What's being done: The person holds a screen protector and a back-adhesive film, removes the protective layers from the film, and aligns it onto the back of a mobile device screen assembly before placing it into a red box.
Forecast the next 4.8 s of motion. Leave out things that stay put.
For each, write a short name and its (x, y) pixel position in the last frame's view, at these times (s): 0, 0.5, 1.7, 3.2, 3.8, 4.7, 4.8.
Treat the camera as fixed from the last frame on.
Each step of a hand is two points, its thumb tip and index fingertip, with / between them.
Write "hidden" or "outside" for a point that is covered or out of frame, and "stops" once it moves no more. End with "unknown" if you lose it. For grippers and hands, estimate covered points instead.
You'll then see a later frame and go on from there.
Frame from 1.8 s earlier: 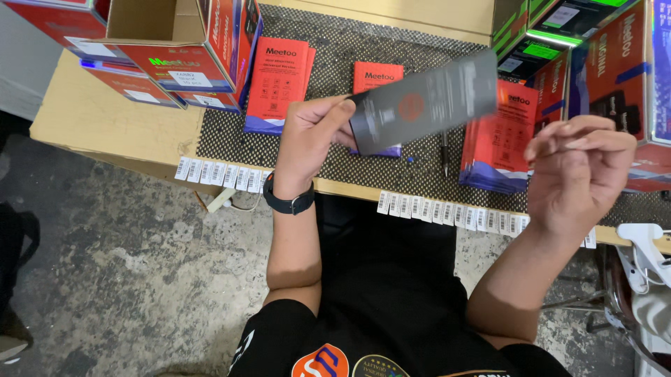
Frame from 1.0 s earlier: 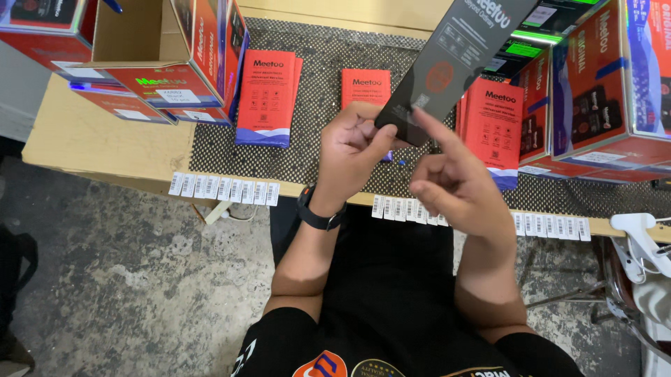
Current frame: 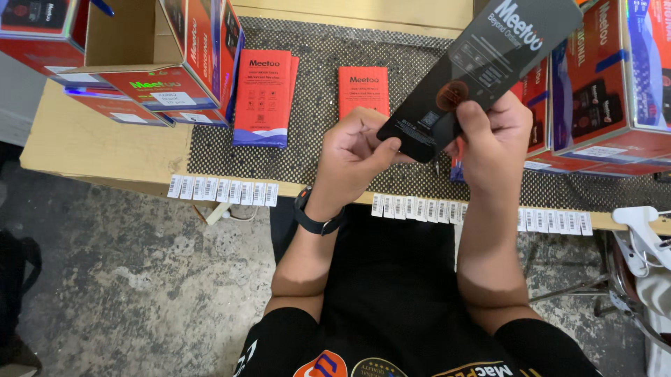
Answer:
Meetoo phone screen assembly: (477, 71) (470, 78) (470, 64) (428, 99) stops
left hand: (397, 144)/(395, 133) (392, 146)/(390, 134) (420, 151)/(408, 134) (410, 148)/(414, 124) (410, 150)/(413, 129) (405, 149)/(409, 123) (405, 150)/(409, 125)
right hand: (462, 105)/(460, 107) (427, 141)/(449, 101) (509, 59)/(506, 30) (454, 109)/(434, 104) (449, 106)/(432, 101) (436, 116)/(426, 94) (432, 114)/(428, 101)

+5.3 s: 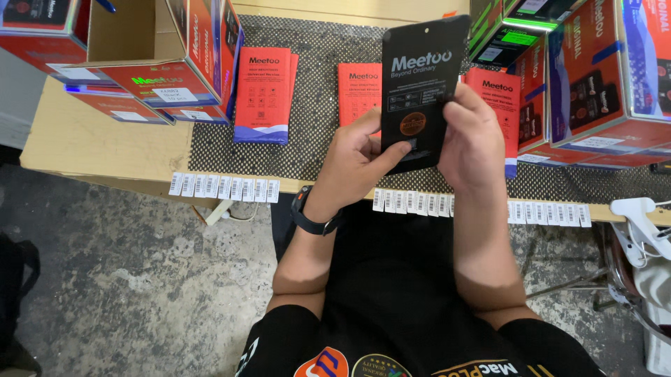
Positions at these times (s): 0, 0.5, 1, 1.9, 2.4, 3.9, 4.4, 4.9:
Meetoo phone screen assembly: (421, 94) (429, 103) (437, 113) (391, 147) (399, 91) (240, 126) (352, 116) (373, 119)
white barcode sticker: (273, 191) (273, 191) (273, 191) (273, 191) (273, 191) (322, 134) (424, 90) (409, 138)
left hand: (405, 146)/(409, 119) (413, 152)/(418, 129) (416, 157)/(425, 130) (362, 105)/(366, 100) (390, 140)/(372, 99) (256, 168)/(223, 127) (344, 167)/(347, 133) (360, 171)/(373, 158)
right hand: (442, 110)/(433, 91) (489, 91)/(443, 86) (499, 64)/(470, 55) (401, 166)/(393, 151) (398, 133)/(391, 113) (351, 164)/(325, 148) (409, 178)/(414, 139) (410, 144)/(428, 119)

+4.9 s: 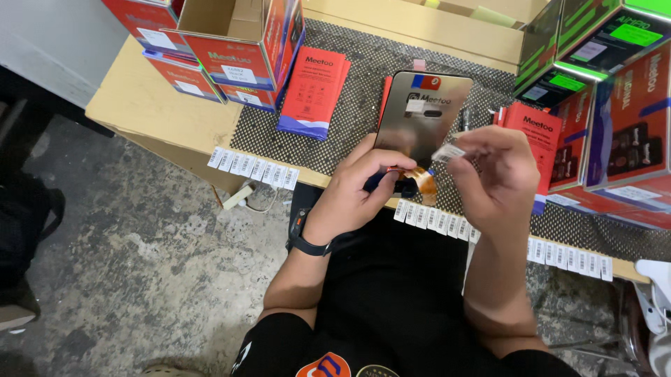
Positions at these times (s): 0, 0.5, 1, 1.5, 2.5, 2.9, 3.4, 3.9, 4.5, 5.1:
Meetoo phone screen assembly: (419, 128) (429, 131) (436, 137) (422, 133) (415, 138) (418, 142) (433, 167) (442, 175) (366, 113) (395, 119)
black and clear pen: (464, 120) (464, 120) (464, 120) (464, 120) (558, 184) (513, 214) (564, 231) (573, 244) (551, 157) (484, 149)
white barcode sticker: (449, 153) (427, 143) (432, 144) (424, 139) (419, 144) (420, 148) (433, 174) (441, 183) (368, 102) (388, 114)
left hand: (396, 174)/(413, 164) (402, 173)/(424, 165) (408, 173)/(429, 156) (408, 176)/(419, 144) (399, 180)/(414, 171) (395, 188)/(414, 157) (400, 207)/(433, 186) (408, 217)/(442, 202) (356, 139)/(373, 112) (393, 139)/(391, 119)
right hand: (449, 159)/(471, 138) (427, 142)/(441, 130) (438, 146)/(477, 126) (446, 176)/(462, 145) (486, 203)/(477, 169) (449, 234)/(426, 199) (457, 197)/(474, 190) (467, 212)/(490, 209) (465, 149)/(465, 148) (414, 156)/(416, 156)

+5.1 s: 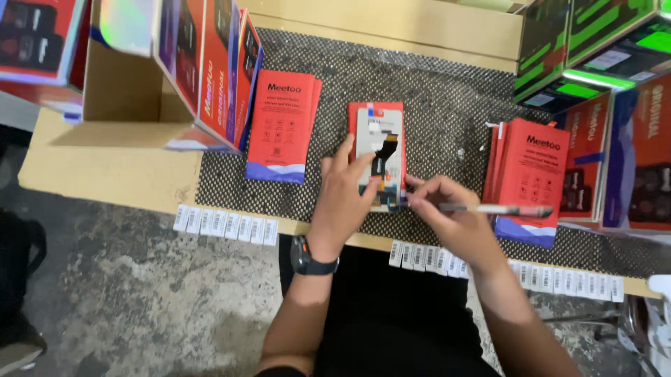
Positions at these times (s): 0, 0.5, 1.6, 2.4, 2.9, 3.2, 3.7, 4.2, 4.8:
Meetoo phone screen assembly: (379, 157) (380, 169) (378, 173) (380, 173) (380, 173) (381, 173) (381, 174) (380, 174) (380, 164)
black and clear pen: (482, 208) (503, 211) (465, 171) (464, 174) (464, 173) (465, 174) (471, 155) (432, 156) (432, 156)
white barcode sticker: (369, 161) (385, 160) (383, 166) (384, 166) (384, 165) (384, 165) (386, 166) hidden hidden
left hand: (378, 181)/(374, 155) (372, 196)/(370, 185) (366, 199)/(373, 186) (368, 199)/(373, 187) (367, 199)/(373, 189) (368, 199)/(373, 189) (368, 201)/(370, 179) (375, 199)/(368, 176) (374, 200)/(356, 145)
right hand: (403, 204)/(406, 203) (424, 188)/(427, 191) (404, 164)/(412, 162) (400, 165)/(411, 162) (399, 165)/(407, 163) (403, 165)/(412, 164) (413, 173)/(419, 185) (409, 211)/(420, 179) (391, 216)/(386, 184)

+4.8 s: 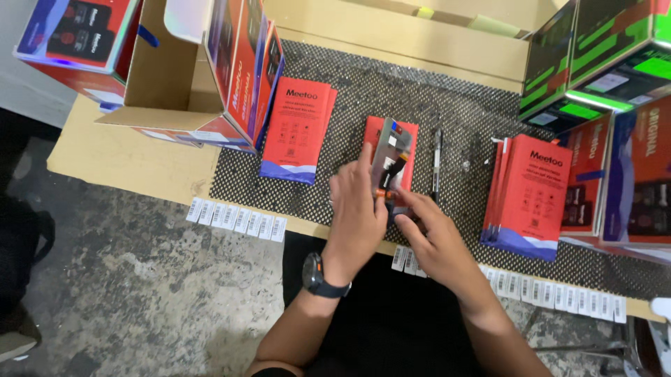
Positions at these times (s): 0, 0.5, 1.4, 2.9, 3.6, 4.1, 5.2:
Meetoo phone screen assembly: (390, 165) (460, 180) (578, 196) (536, 176) hidden hidden hidden
red Meetoo sleeve: (373, 136) (373, 136) (370, 173) (551, 205) (558, 190) (556, 183) (546, 190)
left hand: (382, 200)/(369, 144) (444, 259)/(467, 219) (401, 189)/(381, 154) (559, 236)/(516, 135) (516, 255)/(516, 192) (538, 249)/(512, 188) (388, 175)/(373, 134)
right hand: (397, 216)/(394, 186) (447, 213)/(440, 196) (552, 222)/(576, 197) (501, 286)/(543, 222) (526, 270)/(551, 232) (528, 262)/(562, 230) (479, 286)/(478, 274)

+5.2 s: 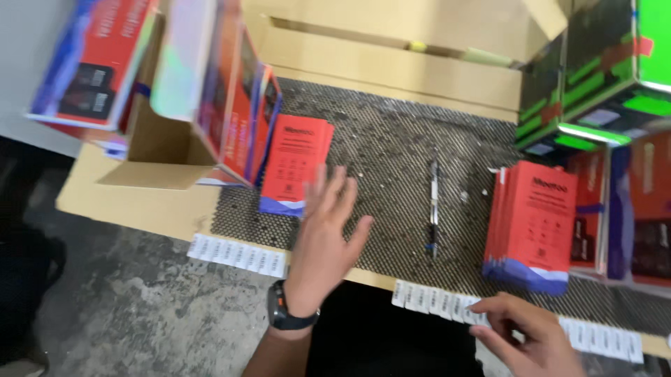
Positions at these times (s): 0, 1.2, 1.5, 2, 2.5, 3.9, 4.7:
red Meetoo sleeve: (294, 164) (307, 192) (306, 192) (406, 266) (423, 280) (362, 201) (357, 214)
Meetoo phone screen assembly: hidden hidden hidden hidden hidden (497, 256) (478, 330)
left hand: (372, 217)/(355, 176) (325, 224)/(308, 208) (319, 225)/(300, 205) (390, 284)/(392, 250) (396, 289)/(407, 265) (392, 255)/(360, 197) (439, 355)/(469, 319)
right hand: (474, 327)/(472, 313) (417, 376)/(404, 372) outside (466, 291)/(461, 292) (485, 290)/(485, 293) (551, 298)/(541, 298) (522, 300)/(511, 306)

